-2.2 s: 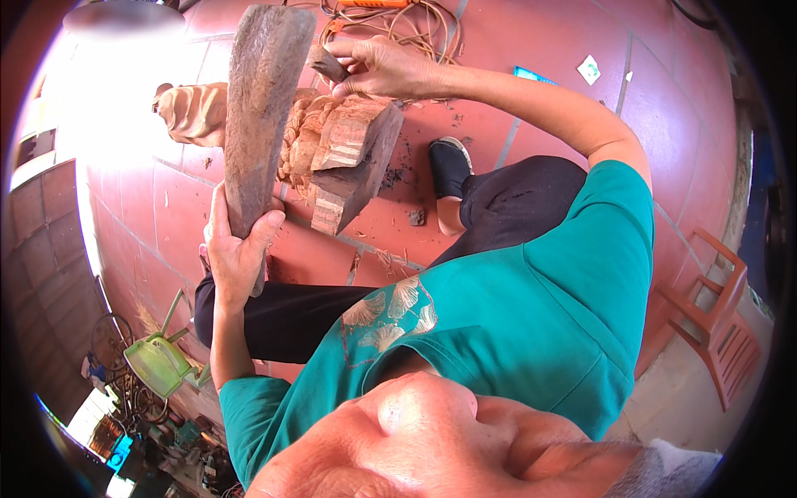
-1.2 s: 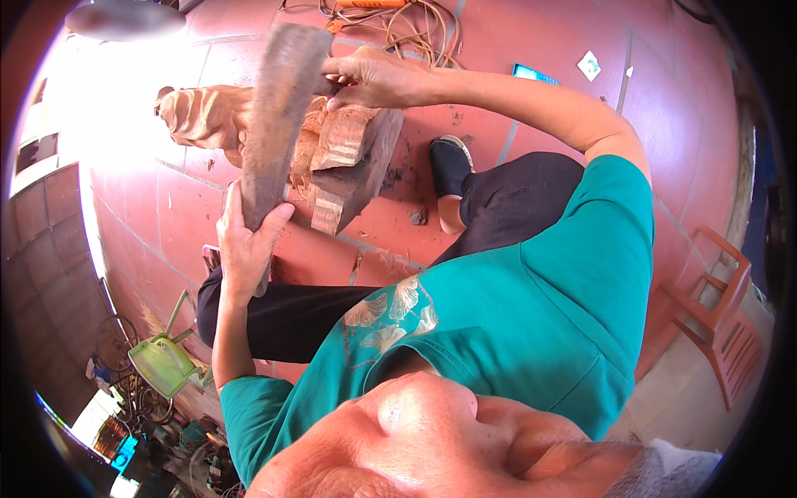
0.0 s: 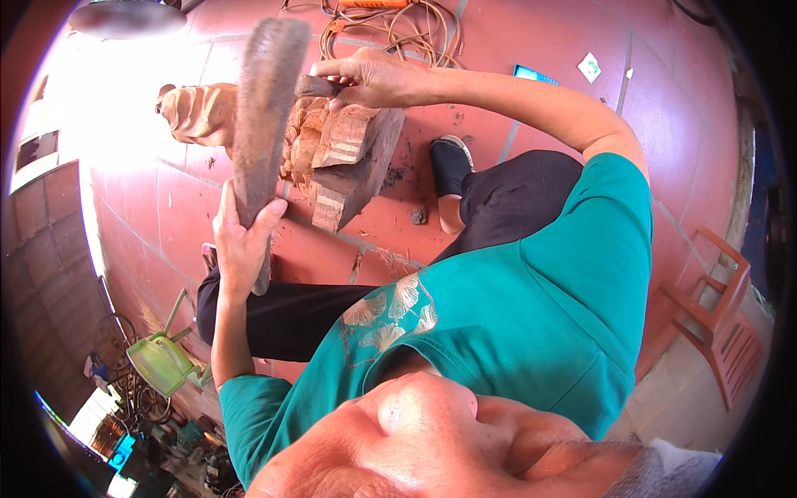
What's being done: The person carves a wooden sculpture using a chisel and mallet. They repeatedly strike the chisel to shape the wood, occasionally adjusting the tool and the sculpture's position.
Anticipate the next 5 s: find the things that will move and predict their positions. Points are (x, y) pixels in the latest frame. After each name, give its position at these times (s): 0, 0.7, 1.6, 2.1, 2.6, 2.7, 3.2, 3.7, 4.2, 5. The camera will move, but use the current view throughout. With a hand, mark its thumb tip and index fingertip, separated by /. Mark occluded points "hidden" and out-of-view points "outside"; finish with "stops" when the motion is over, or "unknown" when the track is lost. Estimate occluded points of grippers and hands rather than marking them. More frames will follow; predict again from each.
flat wooden mallet: (260, 134) (263, 141) (261, 161) (264, 156) (280, 151) (295, 153) (298, 151) (286, 148) (274, 145) (255, 147)
wood-handled chisel: (331, 88) (331, 93) (337, 62) (338, 70) (337, 90) (341, 91) (343, 91) (342, 74) (340, 68) (330, 97)
left hand: (278, 198)/(261, 185) (280, 200)/(264, 186) (292, 234)/(277, 201) (299, 229)/(282, 206) (309, 221)/(288, 195) (312, 219)/(292, 194) (313, 218)/(288, 190) (305, 217)/(287, 194) stops
right hand: (331, 111)/(306, 81) (332, 116)/(304, 87) (332, 87)/(314, 50) (335, 98)/(317, 65) (338, 113)/(314, 83) (338, 114)/(314, 85) (341, 115)/(321, 88) (343, 102)/(323, 71) (336, 95)/(319, 58) (332, 118)/(304, 92)

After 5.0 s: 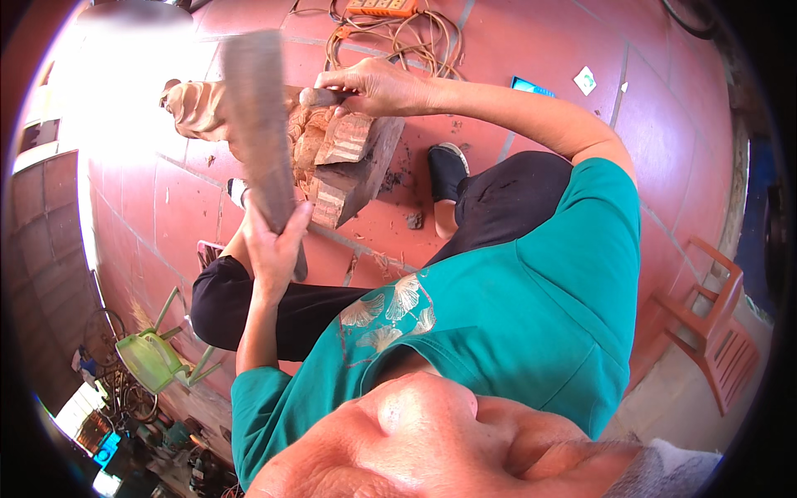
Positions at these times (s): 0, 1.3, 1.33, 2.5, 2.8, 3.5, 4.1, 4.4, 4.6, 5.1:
flat wooden mallet: (261, 139) (193, 186) (196, 188) (277, 162) (227, 168) (249, 156) (257, 155) (261, 156) stops
wood-handled chisel: (336, 97) (333, 108) (332, 107) (333, 105) (334, 104) (347, 63) (368, 59) (369, 64) (360, 40) (356, 59)
left hand: (306, 206)/(286, 188) (283, 218)/(263, 202) (278, 218)/(258, 201) (299, 212)/(290, 200) (285, 210)/(273, 194) (285, 212)/(271, 191) (293, 215)/(270, 190) stops
right hand: (337, 117)/(311, 90) (337, 121)/(317, 103) (337, 122)/(317, 103) (339, 120)/(318, 102) (342, 117)/(318, 101) (342, 78)/(337, 64) (362, 74)/(355, 62) (363, 79)/(359, 69) (346, 59)/(340, 41) (350, 76)/(344, 61)

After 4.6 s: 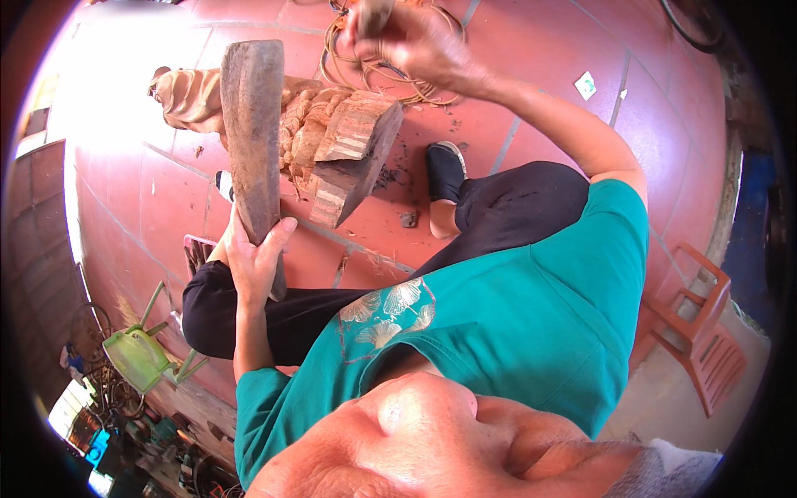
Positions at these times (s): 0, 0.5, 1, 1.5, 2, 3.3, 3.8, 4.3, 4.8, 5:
flat wooden mallet: (254, 152) (259, 153) (260, 154) (255, 146) (263, 145) (311, 155) (264, 138) (292, 142) (315, 148) (277, 138)
wood-handled chisel: (370, 32) (363, 52) (359, 65) (358, 73) (358, 73) (362, 98) (381, 47) (373, 60) (368, 91) (360, 98)
left hand: (291, 218)/(264, 189) (292, 215)/(270, 191) (294, 216)/(272, 192) (293, 217)/(269, 192) (298, 216)/(274, 193) (325, 213)/(298, 193) (295, 206)/(280, 187) (317, 212)/(292, 189) (330, 212)/(302, 193) (315, 214)/(290, 193)
right hand: (354, 51)/(348, 32) (355, 69)/(349, 53) (354, 93)/(341, 64) (356, 99)/(338, 65) (355, 97)/(337, 65) (361, 116)/(343, 97) (371, 63)/(370, 38) (369, 79)/(365, 62) (366, 108)/(344, 84) (364, 113)/(342, 93)

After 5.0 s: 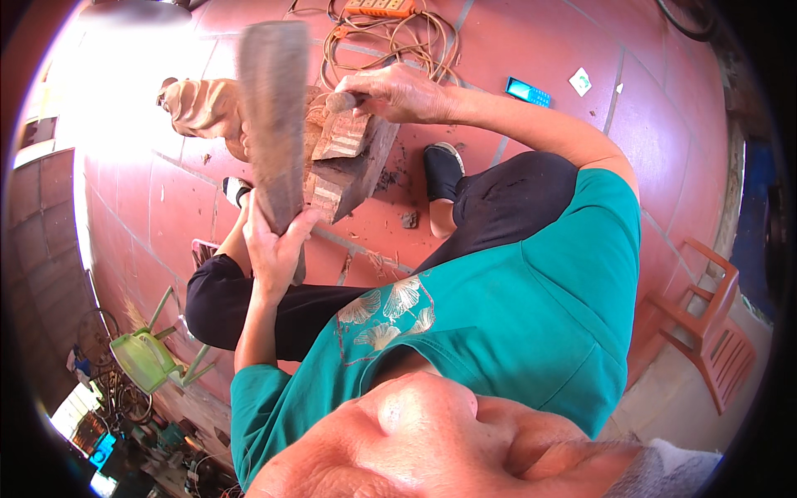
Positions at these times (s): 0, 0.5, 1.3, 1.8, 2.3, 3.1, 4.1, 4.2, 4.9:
flat wooden mallet: (276, 137) (264, 136) (277, 136) (291, 146) (278, 151) (277, 152) (278, 148) (322, 155) (280, 145)
wood-handled chisel: (354, 100) (365, 64) (342, 81) (337, 97) (349, 66) (381, 30) (348, 113) (350, 102) (362, 53)
left hand: (312, 208)/(289, 189) (297, 200)/(281, 181) (306, 203)/(283, 186) (311, 204)/(293, 192) (299, 201)/(292, 186) (300, 200)/(291, 189) (316, 213)/(290, 197) (331, 213)/(305, 203) (303, 202)/(288, 191)
right hand: (358, 113)/(336, 95) (362, 80)/(358, 63) (341, 96)/(329, 72) (341, 112)/(320, 95) (349, 84)/(339, 68) (369, 33)/(370, 26) (360, 120)/(337, 108) (365, 117)/(341, 106) (359, 67)/(358, 45)

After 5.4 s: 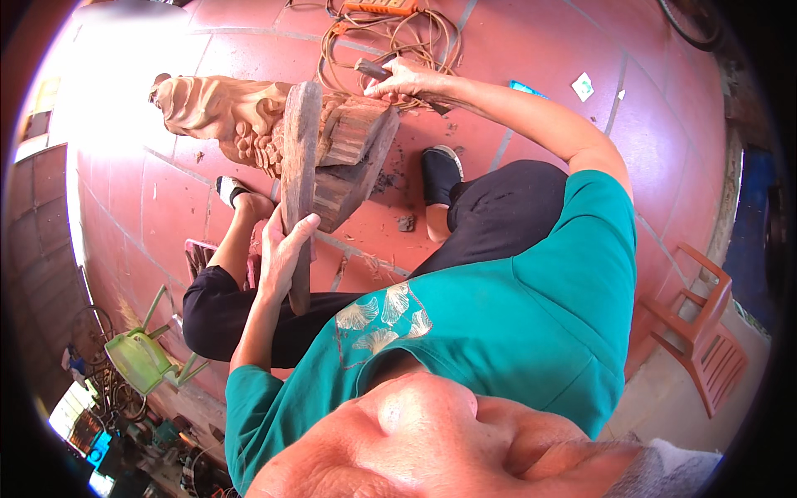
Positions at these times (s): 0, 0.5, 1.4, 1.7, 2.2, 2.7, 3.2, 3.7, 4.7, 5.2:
flat wooden mallet: (298, 184) (303, 188) (305, 187) (305, 187) (305, 189) (304, 187) (305, 185) (284, 167) (273, 167) (269, 164)
wood-handled chisel: (401, 85) (403, 82) (393, 85) (394, 83) (401, 76) (350, 57) (340, 62) (336, 68) (323, 103) (324, 101)
carved wooden sculpture: (276, 132) (273, 137) (280, 134) (278, 135) (277, 137) (276, 135) (278, 135) (297, 144) stops
left hand: (314, 214)/(308, 212) (318, 222)/(311, 211) (320, 217)/(313, 211) (321, 219)/(313, 208) (321, 219)/(314, 211) (321, 218)/(313, 209) (320, 218)/(312, 209) (304, 213)/(292, 200) (292, 211)/(277, 199) (290, 214)/(280, 204)
right hand: (369, 95)/(375, 94) (374, 90)/(383, 96) (363, 95)/(366, 92) (362, 95)/(367, 92) (363, 76)/(370, 75) (330, 57)/(324, 56) (328, 67)/(320, 64) (327, 86)/(309, 67) (320, 119)/(304, 101) (324, 119)/(300, 99)

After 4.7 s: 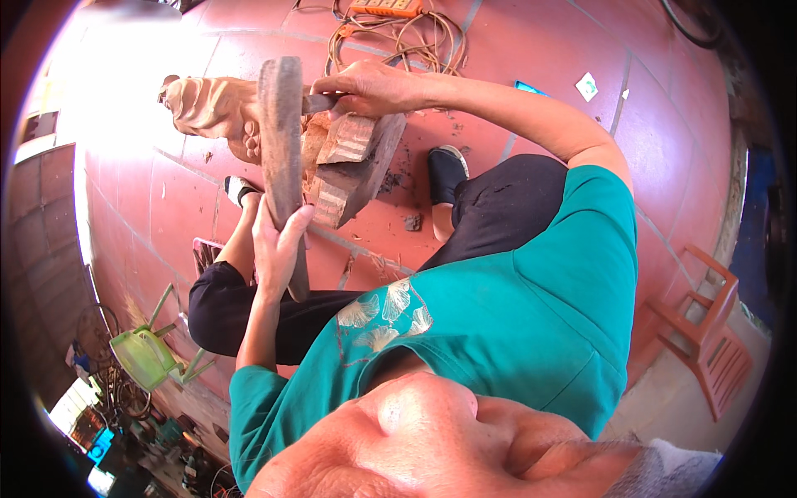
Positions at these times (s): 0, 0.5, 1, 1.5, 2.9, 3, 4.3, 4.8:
flat wooden mallet: (281, 162) (278, 159) (258, 153) (280, 155) (292, 165) (293, 163) (298, 165) (305, 173)
wood-handled chisel: (331, 101) (332, 99) (330, 102) (367, 63) (412, 94) (412, 93) (422, 91) (425, 67)
carved wooden sculpture: (306, 134) (306, 134) (306, 134) (306, 134) (323, 135) (324, 133) (282, 121) (288, 123)
left hand: (299, 205)/(286, 194) (297, 208)/(288, 199) (288, 208)/(275, 200) (300, 209)/(291, 195) (311, 211)/(300, 203) (311, 210)/(300, 202) (315, 210)/(301, 200) (321, 213)/(302, 198)
right hand: (329, 116)/(313, 99) (332, 116)/(309, 97) (332, 117)/(313, 100) (354, 73)/(346, 62) (371, 99)/(373, 97) (372, 99)/(373, 96) (384, 99)/(390, 98) (391, 59)/(396, 58)

